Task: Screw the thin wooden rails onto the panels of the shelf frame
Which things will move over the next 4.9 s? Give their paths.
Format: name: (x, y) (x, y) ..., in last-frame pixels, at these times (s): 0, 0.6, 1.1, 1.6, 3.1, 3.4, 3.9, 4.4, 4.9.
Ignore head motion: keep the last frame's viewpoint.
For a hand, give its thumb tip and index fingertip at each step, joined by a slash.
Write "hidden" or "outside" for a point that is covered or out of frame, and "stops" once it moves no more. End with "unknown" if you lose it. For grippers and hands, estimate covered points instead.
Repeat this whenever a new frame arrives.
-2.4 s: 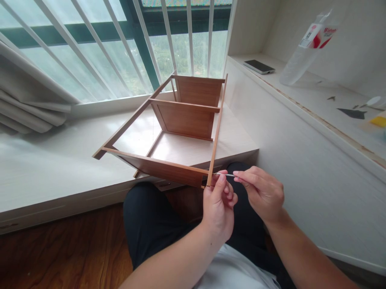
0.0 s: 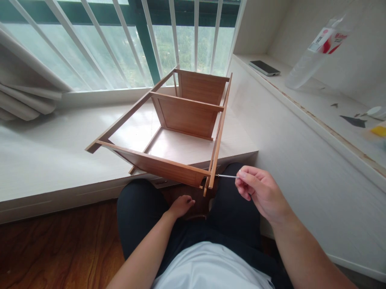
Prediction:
right hand: (237, 172)/(239, 184) (237, 171)/(237, 183) (236, 170)/(238, 181) (239, 176)/(235, 176) (241, 183)/(237, 181) (241, 183)/(236, 181) (236, 182)/(234, 179) (236, 177)/(234, 185) (234, 171)/(240, 186)

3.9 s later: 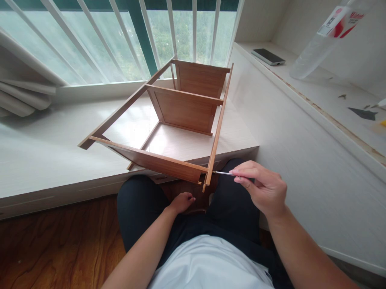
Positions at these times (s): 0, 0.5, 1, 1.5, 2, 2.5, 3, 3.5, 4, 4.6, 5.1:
right hand: (235, 179)/(232, 176) (234, 174)/(233, 182) (233, 168)/(239, 183) (233, 168)/(237, 182) (237, 169)/(239, 181) (237, 175)/(234, 177) (237, 177)/(232, 176) (236, 179)/(231, 173) (234, 172)/(232, 178) (234, 168)/(240, 182) (237, 175)/(234, 177)

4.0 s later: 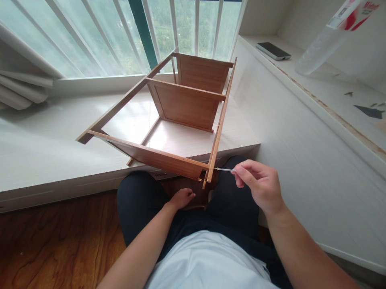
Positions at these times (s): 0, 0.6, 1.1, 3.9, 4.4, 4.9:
right hand: (236, 169)/(233, 175) (236, 165)/(242, 179) (239, 172)/(235, 174) (234, 167)/(238, 179) (236, 166)/(241, 179) (240, 175)/(237, 176)

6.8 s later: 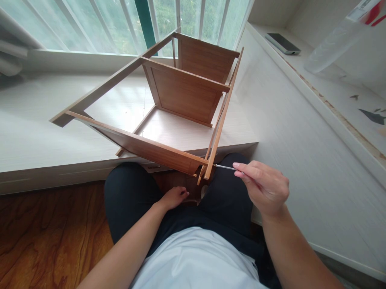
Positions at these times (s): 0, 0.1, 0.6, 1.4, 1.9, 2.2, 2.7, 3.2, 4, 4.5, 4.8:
right hand: (236, 173)/(233, 167) (236, 173)/(233, 168) (233, 173)/(231, 169) (239, 175)/(234, 171) (239, 176)/(234, 169) (239, 175)/(235, 168) (240, 171)/(234, 171) (238, 163)/(238, 178) (241, 164)/(243, 179) (237, 175)/(233, 176) (238, 174)/(234, 173)

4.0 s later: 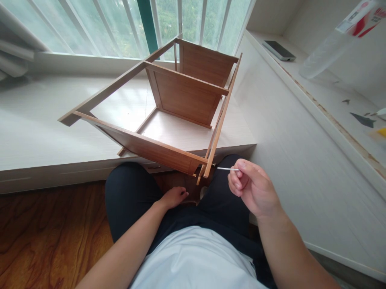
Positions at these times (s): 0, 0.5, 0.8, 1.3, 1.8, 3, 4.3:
right hand: (238, 163)/(241, 177) (235, 174)/(231, 175) (236, 173)/(232, 172) (236, 172)/(232, 172) (234, 176)/(230, 174) (233, 177)/(230, 176) (235, 167)/(232, 174)

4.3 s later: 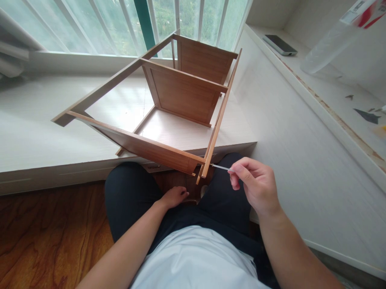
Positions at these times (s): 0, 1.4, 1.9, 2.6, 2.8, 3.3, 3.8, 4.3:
right hand: (234, 166)/(231, 173) (231, 175)/(229, 177) (236, 170)/(234, 172) (234, 173)/(234, 177) (234, 174)/(234, 178) (232, 176)/(231, 178) (231, 169)/(232, 181) (234, 165)/(236, 182)

